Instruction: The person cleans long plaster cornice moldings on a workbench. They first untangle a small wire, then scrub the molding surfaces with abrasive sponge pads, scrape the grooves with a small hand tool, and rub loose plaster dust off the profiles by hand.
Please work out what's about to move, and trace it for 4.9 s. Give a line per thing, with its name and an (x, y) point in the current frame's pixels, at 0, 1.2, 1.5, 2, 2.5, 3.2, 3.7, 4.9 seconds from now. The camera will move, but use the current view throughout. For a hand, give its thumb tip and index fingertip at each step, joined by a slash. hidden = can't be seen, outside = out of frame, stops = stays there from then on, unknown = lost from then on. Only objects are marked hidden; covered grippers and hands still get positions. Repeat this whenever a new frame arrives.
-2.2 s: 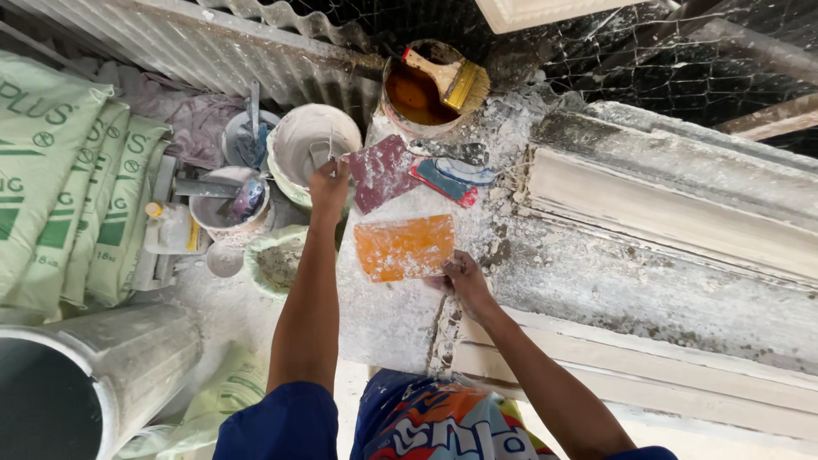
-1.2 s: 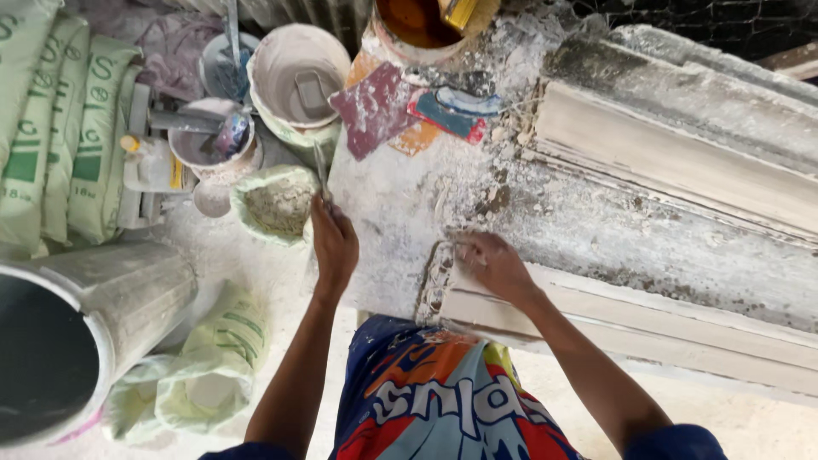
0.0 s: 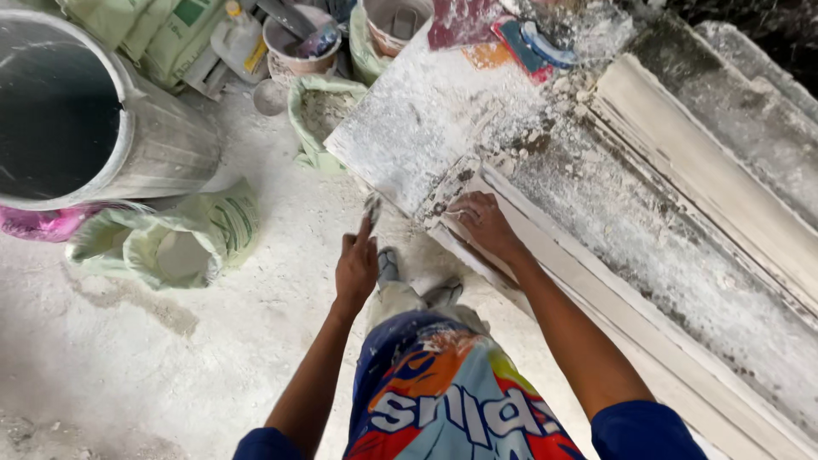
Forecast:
small metal scraper: (371, 215) (392, 219) (407, 214) (414, 236) (416, 235) (426, 228) (426, 219) (441, 200)
left hand: (372, 242)/(364, 214) (407, 242)/(395, 217) (403, 259)/(415, 230) (401, 275)/(419, 248) (401, 277)/(423, 248) (404, 269)/(422, 247) (404, 254)/(430, 231) (426, 231)/(445, 214)
right hand: (458, 215)/(450, 207) (462, 218)/(466, 216) (462, 216)/(462, 216) (468, 219)/(476, 218) (467, 220)/(475, 217) (468, 218)/(475, 214) (467, 219)/(474, 214) (468, 222)/(475, 222)

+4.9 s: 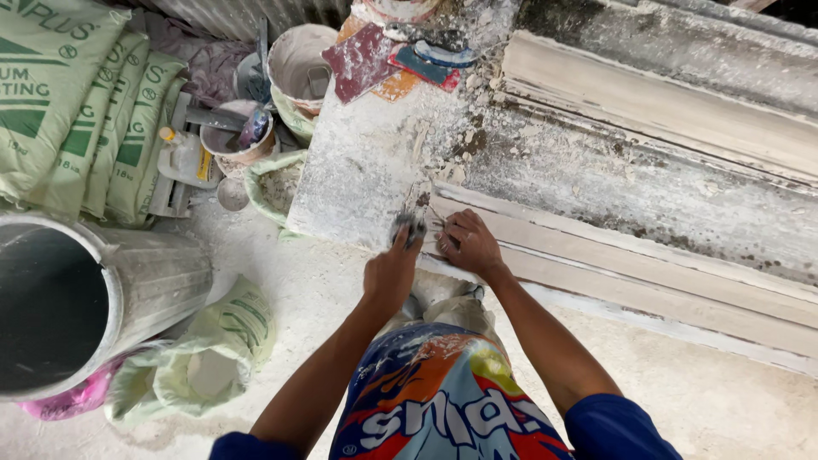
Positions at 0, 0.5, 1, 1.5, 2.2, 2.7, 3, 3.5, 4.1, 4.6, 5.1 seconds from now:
small metal scraper: (408, 229) (404, 235) (406, 203) (402, 231) (406, 208) (426, 196) (427, 203) (465, 218) (450, 209) (482, 220) (526, 239)
left hand: (406, 262)/(417, 239) (405, 262)/(417, 236) (407, 243)/(416, 226) (400, 259)/(413, 234) (396, 249)/(413, 224) (398, 225)/(426, 213) (401, 214)/(431, 216) (422, 213)/(448, 228) (421, 208)/(451, 222) (449, 213)/(479, 230) (499, 234)/(518, 248)
right hand: (441, 238)/(446, 235) (442, 234)/(449, 235) (444, 234)/(447, 235) (442, 236)/(447, 239) (440, 243)/(442, 240) (445, 246)/(450, 247) (437, 262)/(439, 261) (529, 275)/(560, 272) (540, 267)/(570, 267) (541, 270)/(568, 269) (539, 274)/(565, 270)

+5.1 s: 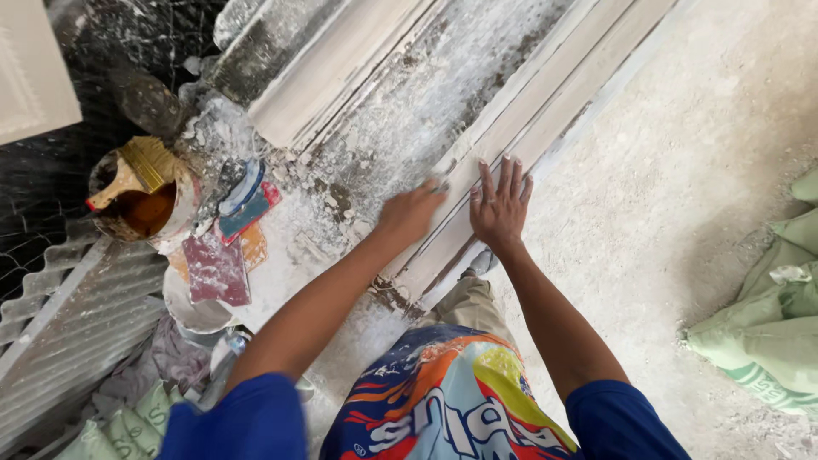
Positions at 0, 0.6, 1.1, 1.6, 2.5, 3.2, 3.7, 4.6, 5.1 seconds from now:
small metal scraper: (436, 187) (440, 177) (475, 132) (406, 223) (438, 184) (453, 156) (455, 159) (564, 27) (503, 102)
left hand: (419, 209)/(441, 197) (420, 206)/(444, 185) (457, 164)/(476, 146) (389, 251)/(408, 246) (443, 195)/(461, 178) (452, 176)/(467, 158) (456, 171)/(475, 152) (546, 56)/(565, 41) (504, 117)/(522, 97)
right hand: (474, 188)/(483, 161) (476, 190)/(488, 162) (475, 192)/(488, 162) (473, 190)/(491, 162) (558, 77)/(569, 47) (559, 80)/(569, 50) (562, 81)/(572, 49) (587, 50)/(602, 19) outside

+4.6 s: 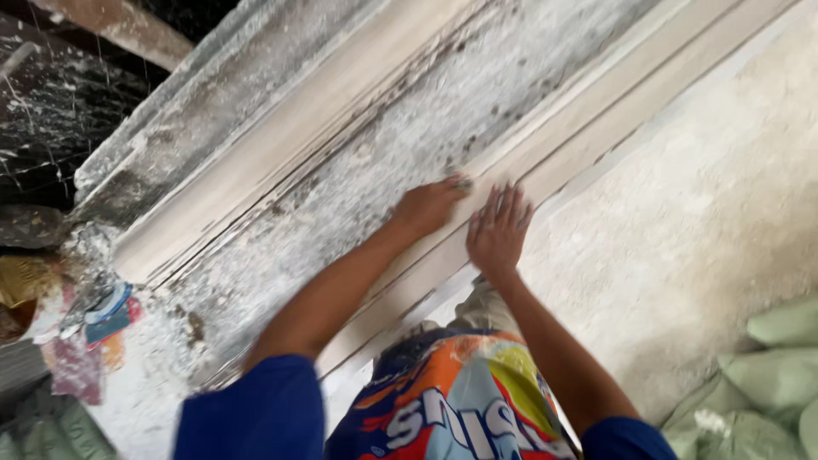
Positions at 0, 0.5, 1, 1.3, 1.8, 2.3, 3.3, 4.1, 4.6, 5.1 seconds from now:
small metal scraper: (459, 184) (384, 248) (407, 232) (518, 130) (470, 173) (430, 217) (579, 82) (512, 135) (586, 64) (535, 131)
left hand: (437, 209)/(459, 197) (382, 264)/(406, 245) (415, 242)/(431, 228) (492, 160)/(519, 151) (452, 199)/(480, 178) (429, 232)/(452, 215) (566, 109)/(581, 102) (494, 158)/(506, 135) (568, 89)/(586, 85) (518, 155)/(541, 136)
right hand: (476, 213)/(495, 185) (540, 149)/(553, 118) (542, 152)/(559, 120) (545, 152)/(562, 119) (546, 152)/(562, 119) (548, 156)/(563, 124) (559, 155)/(578, 120) (650, 61)/(662, 28) stops

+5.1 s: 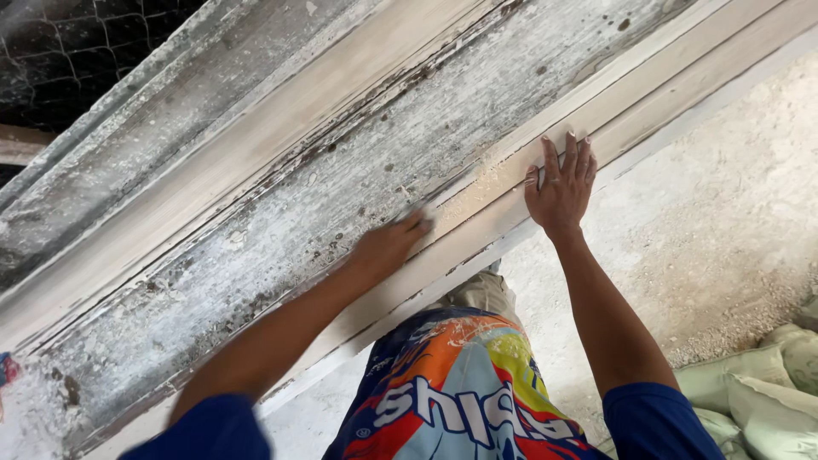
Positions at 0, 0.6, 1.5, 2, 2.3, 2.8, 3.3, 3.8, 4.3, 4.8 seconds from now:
small metal scraper: (421, 220) (469, 184) (537, 126) (487, 148) (459, 177) (473, 158) (519, 117) (492, 162) (480, 175) (491, 166)
left hand: (402, 242)/(426, 226) (458, 201)/(484, 188) (517, 164)/(532, 146) (464, 176)/(486, 164) (449, 190)/(461, 171) (452, 179)/(455, 174) (511, 138)/(511, 133) (476, 177)/(511, 161) (478, 182)/(505, 171) (486, 177)/(511, 169)
right hand: (533, 167)/(546, 137) (535, 167)/(546, 137) (533, 177)/(557, 145) (626, 101)/(644, 67) (629, 100)/(648, 66) stops

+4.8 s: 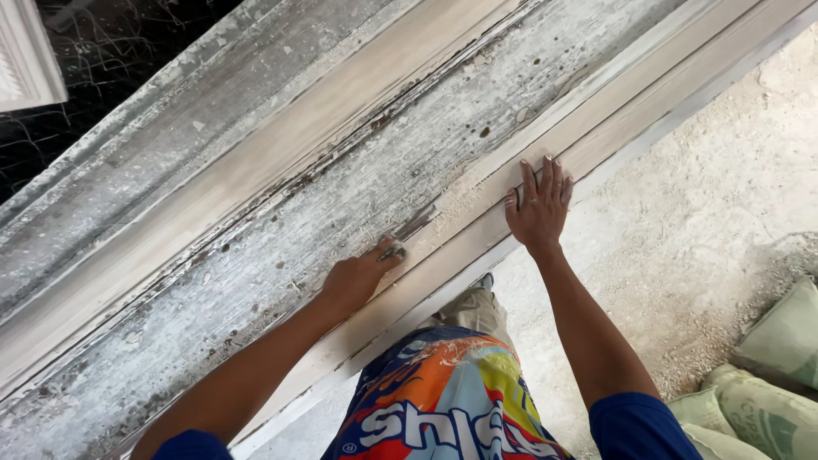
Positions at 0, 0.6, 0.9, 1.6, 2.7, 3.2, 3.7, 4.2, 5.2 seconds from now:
small metal scraper: (391, 250) (408, 234) (489, 154) (503, 155) (582, 109) (462, 189) (499, 166) (581, 89) (498, 169)
left hand: (386, 262)/(411, 252) (408, 241)/(433, 230) (474, 180)/(489, 176) (497, 173)/(514, 166) (575, 135)/(578, 133) (462, 207)/(484, 190) (482, 184)/(512, 171) (549, 118)/(574, 115) (495, 182)/(520, 167)
right hand: (511, 188)/(524, 158) (510, 192)/(523, 162) (513, 192)/(526, 163) (514, 198)/(533, 170) (605, 125)/(616, 96) (603, 122)/(617, 93) (628, 107)/(642, 77) stops

